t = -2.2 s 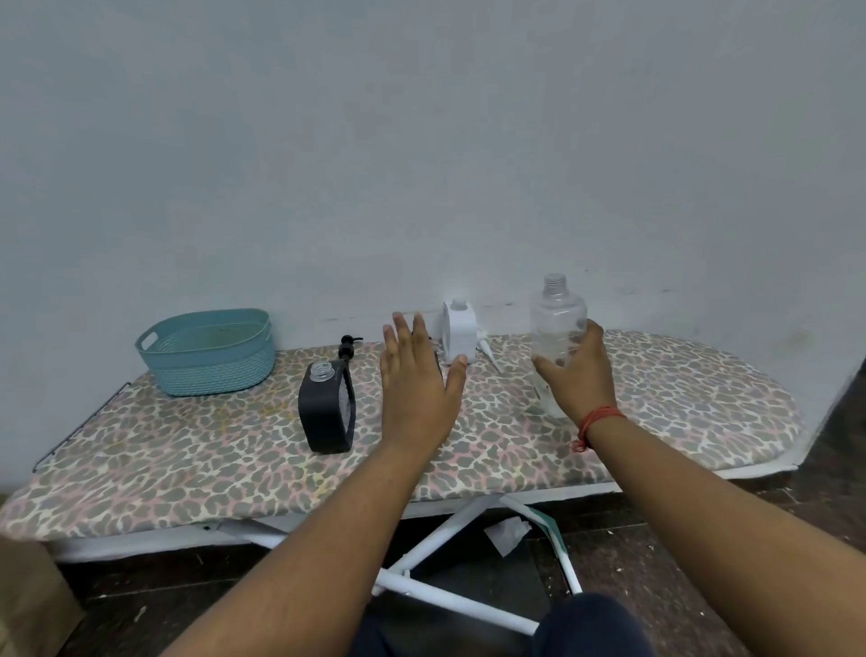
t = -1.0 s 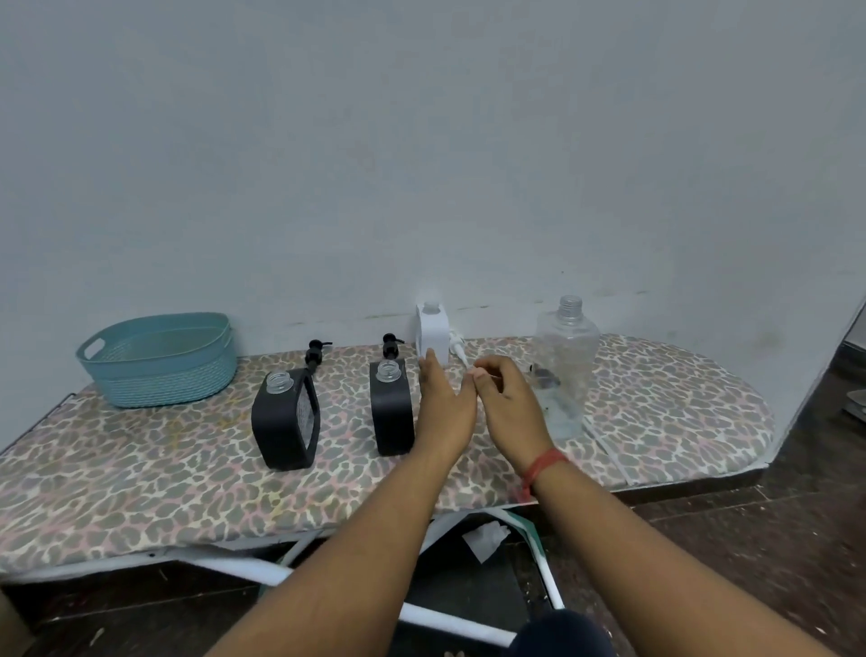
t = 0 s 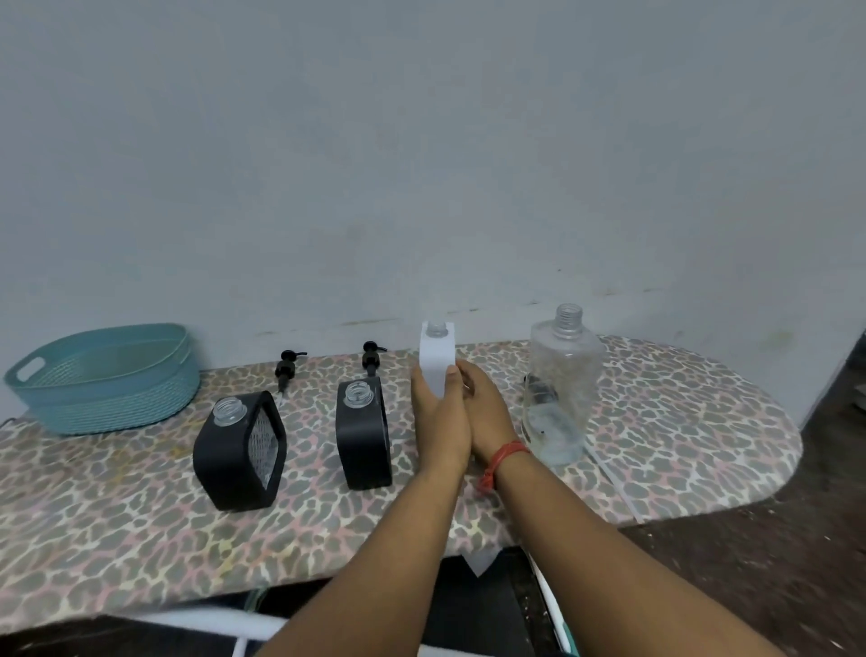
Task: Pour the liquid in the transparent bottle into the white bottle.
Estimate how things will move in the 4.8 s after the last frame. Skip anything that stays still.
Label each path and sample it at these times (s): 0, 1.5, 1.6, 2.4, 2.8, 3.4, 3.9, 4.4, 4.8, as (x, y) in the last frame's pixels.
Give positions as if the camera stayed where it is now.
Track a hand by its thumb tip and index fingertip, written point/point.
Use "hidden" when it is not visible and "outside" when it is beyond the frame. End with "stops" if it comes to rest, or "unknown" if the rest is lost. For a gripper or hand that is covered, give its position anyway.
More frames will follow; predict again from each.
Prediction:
transparent plastic bottle: (562, 385) (555, 381) (557, 381) (542, 362) (529, 361) (535, 348) stops
white dispenser bottle: (437, 358) (465, 394) (468, 396) stops
left hand: (449, 366)/(424, 356) (490, 401)/(421, 359) (492, 407)/(429, 365) (493, 413)/(433, 368) stops
right hand: (445, 383)/(437, 367) (530, 405)/(569, 371) (533, 403)/(566, 372) (566, 396)/(556, 336) (560, 393)/(541, 332) (575, 365)/(536, 317) (579, 356)/(532, 314) (580, 354)/(533, 313) (582, 347)/(530, 310)

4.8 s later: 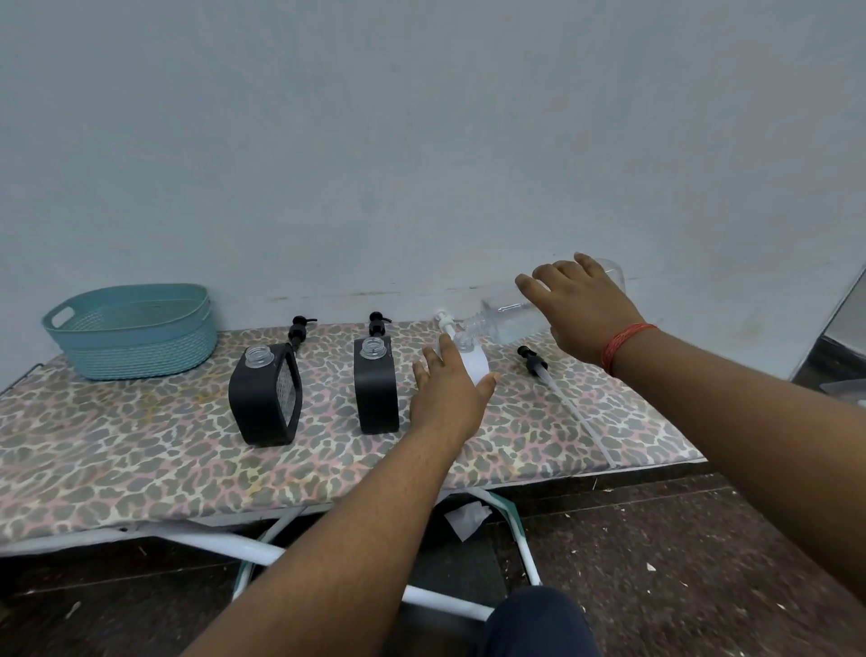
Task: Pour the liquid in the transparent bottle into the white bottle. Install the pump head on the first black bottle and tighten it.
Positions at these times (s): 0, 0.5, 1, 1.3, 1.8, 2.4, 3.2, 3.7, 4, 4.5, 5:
transparent plastic bottle: (530, 310) (528, 307) (527, 304) (526, 303) (527, 304) (553, 312) (546, 342) stops
left hand: (489, 374)/(437, 332) (489, 375)/(437, 332) (489, 373)/(438, 332) (489, 374)/(438, 332) (489, 373)/(437, 332) (496, 348)/(437, 313) (489, 360)/(438, 322) (488, 376)/(438, 337) (487, 374)/(433, 328) (334, 321)/(271, 262) (235, 379)/(183, 342)
right hand: (573, 315)/(528, 282) (572, 312)/(527, 281) (569, 305)/(525, 278) (567, 302)/(523, 276) (568, 303)/(523, 273) (550, 350)/(567, 303) (521, 358)/(555, 334) (525, 378)/(583, 348) (541, 375)/(591, 346) (369, 320)/(382, 301) (284, 315)/(288, 315)

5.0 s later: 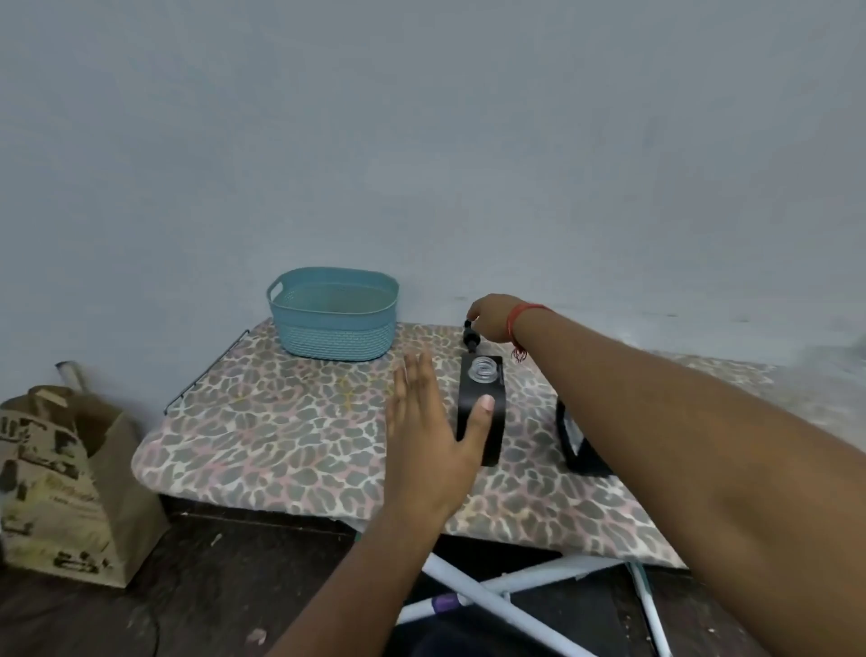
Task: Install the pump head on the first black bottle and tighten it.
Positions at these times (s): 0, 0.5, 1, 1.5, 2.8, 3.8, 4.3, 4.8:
black pump head: (471, 336) (476, 333) (517, 241) (513, 293) (487, 361) (486, 353) stops
left hand: (484, 399)/(419, 345) (483, 382)/(431, 332) (515, 398)/(436, 337) (517, 401)/(442, 347) (490, 410)/(448, 361) (505, 406)/(454, 371) (507, 403)/(451, 366) (502, 409)/(449, 363)
right hand: (481, 321)/(476, 320) (471, 315)/(465, 318) (520, 240)/(534, 222) (509, 302)/(533, 281) (471, 373)/(510, 334) (479, 370)/(485, 358) (472, 369)/(478, 349) (460, 364)/(491, 358)

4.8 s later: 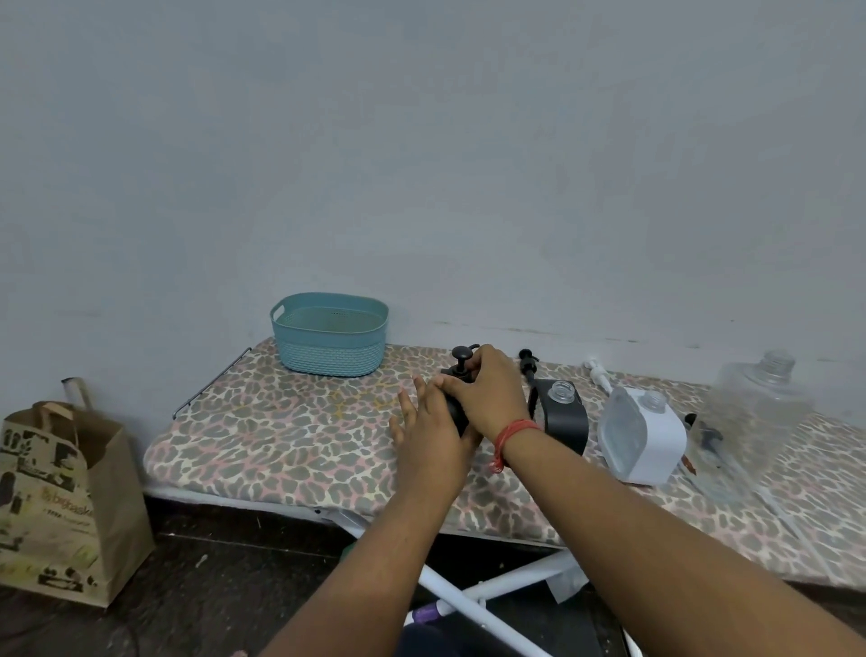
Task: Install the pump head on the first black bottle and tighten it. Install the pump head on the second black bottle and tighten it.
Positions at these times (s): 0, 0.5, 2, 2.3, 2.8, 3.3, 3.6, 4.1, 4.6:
black pump head: (528, 363) (528, 363) (528, 363) (528, 363) (528, 363) (530, 375) (534, 309) (602, 293) (591, 327)
left hand: (473, 415)/(429, 375) (470, 418)/(431, 377) (486, 405)/(423, 364) (553, 390)/(500, 316) (616, 460)/(572, 378) (599, 461)/(558, 392) (600, 460)/(556, 391) (627, 460)/(559, 387) (605, 436)/(544, 375)
right hand: (437, 375)/(464, 370) (441, 374)/(462, 370) (464, 362)/(499, 341) (581, 340)/(594, 335) (563, 352)/(572, 364) (523, 364)/(530, 371) (542, 316)/(543, 309) (598, 296)/(598, 291) (584, 334)/(587, 322)

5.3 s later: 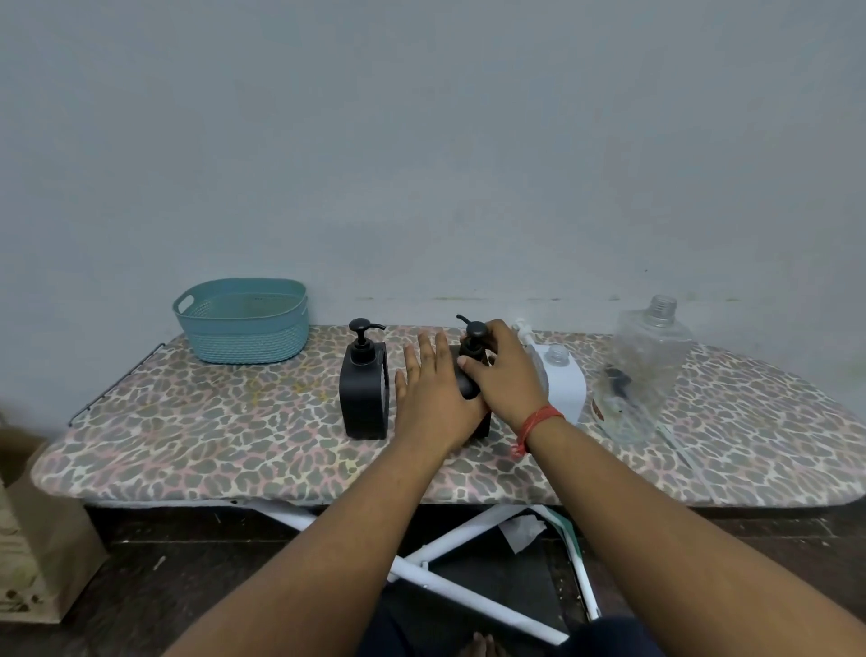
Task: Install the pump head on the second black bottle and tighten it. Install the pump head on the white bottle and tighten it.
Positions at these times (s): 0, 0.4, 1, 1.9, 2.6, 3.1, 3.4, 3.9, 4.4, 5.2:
left hand: (481, 389)/(434, 330) (475, 394)/(445, 329) (458, 393)/(445, 337) (480, 394)/(447, 342) (473, 395)/(442, 341) (474, 390)/(446, 341) (487, 388)/(448, 338) (465, 390)/(445, 341) (509, 372)/(444, 314) (583, 450)/(545, 377)
right hand: (463, 358)/(471, 342) (464, 350)/(470, 341) (463, 358)/(482, 350) (452, 346)/(485, 324) (451, 346)/(465, 336) (451, 350)/(462, 343) (460, 345)/(459, 337) (459, 345)/(463, 341) (535, 327)/(552, 300) (516, 341)/(525, 337)

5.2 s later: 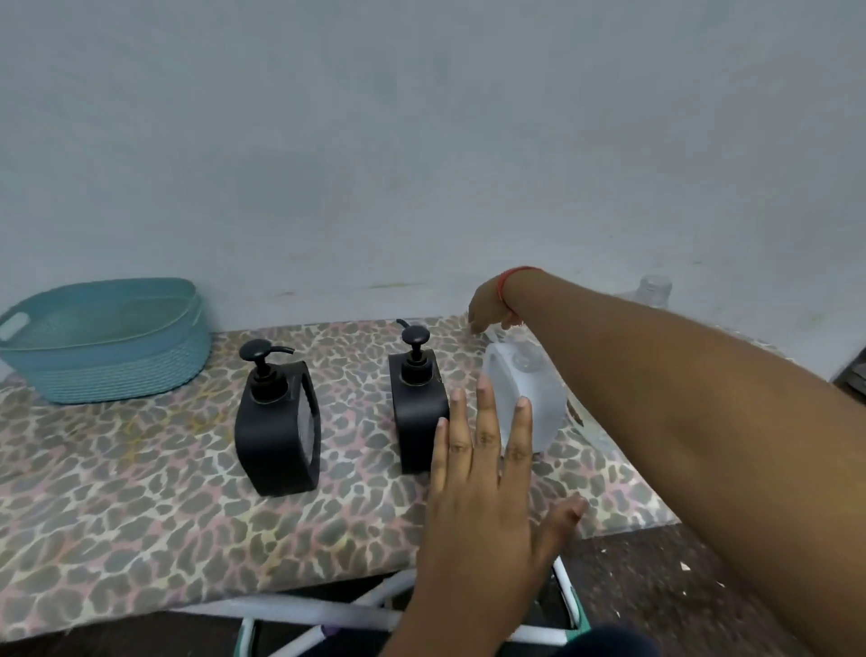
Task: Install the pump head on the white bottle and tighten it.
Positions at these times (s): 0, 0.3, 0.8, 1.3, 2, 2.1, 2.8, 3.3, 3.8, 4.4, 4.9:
white dispenser bottle: (525, 390) (525, 390) (525, 390) (525, 390) (532, 392) (528, 388) (537, 376) (524, 387) (520, 377) (517, 376) (518, 385)
white pump head: (490, 332) (492, 302) (499, 229) (578, 231) (533, 333) (530, 335) stops
left hand: (575, 493)/(518, 398) (578, 488)/(522, 391) (619, 509)/(548, 396) (602, 451)/(497, 371) (567, 403)/(491, 328) (557, 397)/(490, 322) (547, 384)/(498, 321) (559, 391)/(506, 329) (531, 407)/(498, 338) (539, 396)/(496, 331) (546, 399)/(511, 340)

